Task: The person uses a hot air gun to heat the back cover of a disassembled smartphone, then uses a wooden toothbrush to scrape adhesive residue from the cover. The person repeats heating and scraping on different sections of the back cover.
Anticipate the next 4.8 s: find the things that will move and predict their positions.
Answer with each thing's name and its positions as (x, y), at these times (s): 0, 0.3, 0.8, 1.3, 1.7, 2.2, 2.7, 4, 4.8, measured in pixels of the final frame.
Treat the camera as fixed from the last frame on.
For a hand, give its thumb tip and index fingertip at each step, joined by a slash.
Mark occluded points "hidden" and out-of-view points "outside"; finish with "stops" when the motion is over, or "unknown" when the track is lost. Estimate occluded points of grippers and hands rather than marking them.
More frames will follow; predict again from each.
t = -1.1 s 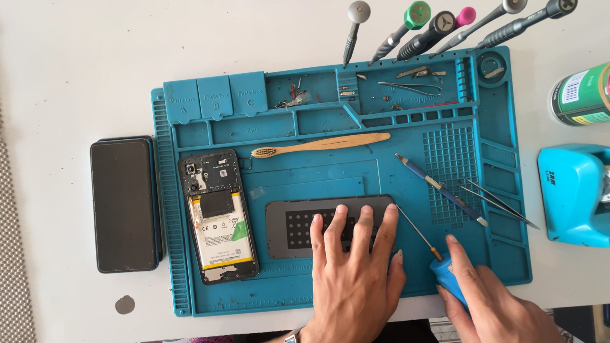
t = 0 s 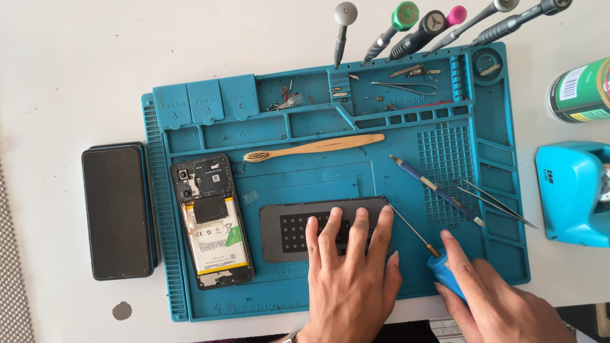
dark gray phone back cover: (325, 230) (325, 230) (325, 237) (336, 232) (334, 230) (274, 235) (279, 218) (290, 209) (294, 209)
blue-handled tool with thin metal shaft: (446, 273) (447, 268) (439, 240) (389, 249) (405, 260) (397, 281) (424, 300) (440, 304) (442, 300)
left hand: (393, 259)/(387, 211) (391, 263)/(388, 214) (359, 276)/(352, 251) (356, 330)/(330, 325) (344, 304)/(267, 272) (334, 274)/(306, 247) (346, 268)/(314, 242) (345, 264)/(322, 236) (347, 265)/(328, 242)
right hand: (448, 299)/(451, 241) (450, 294)/(451, 231) (411, 271)/(428, 211) (370, 273)/(390, 222) (377, 262)/(383, 232) (393, 295)/(377, 241) (420, 316)/(415, 255) (439, 316)/(430, 259) (441, 315)/(432, 260)

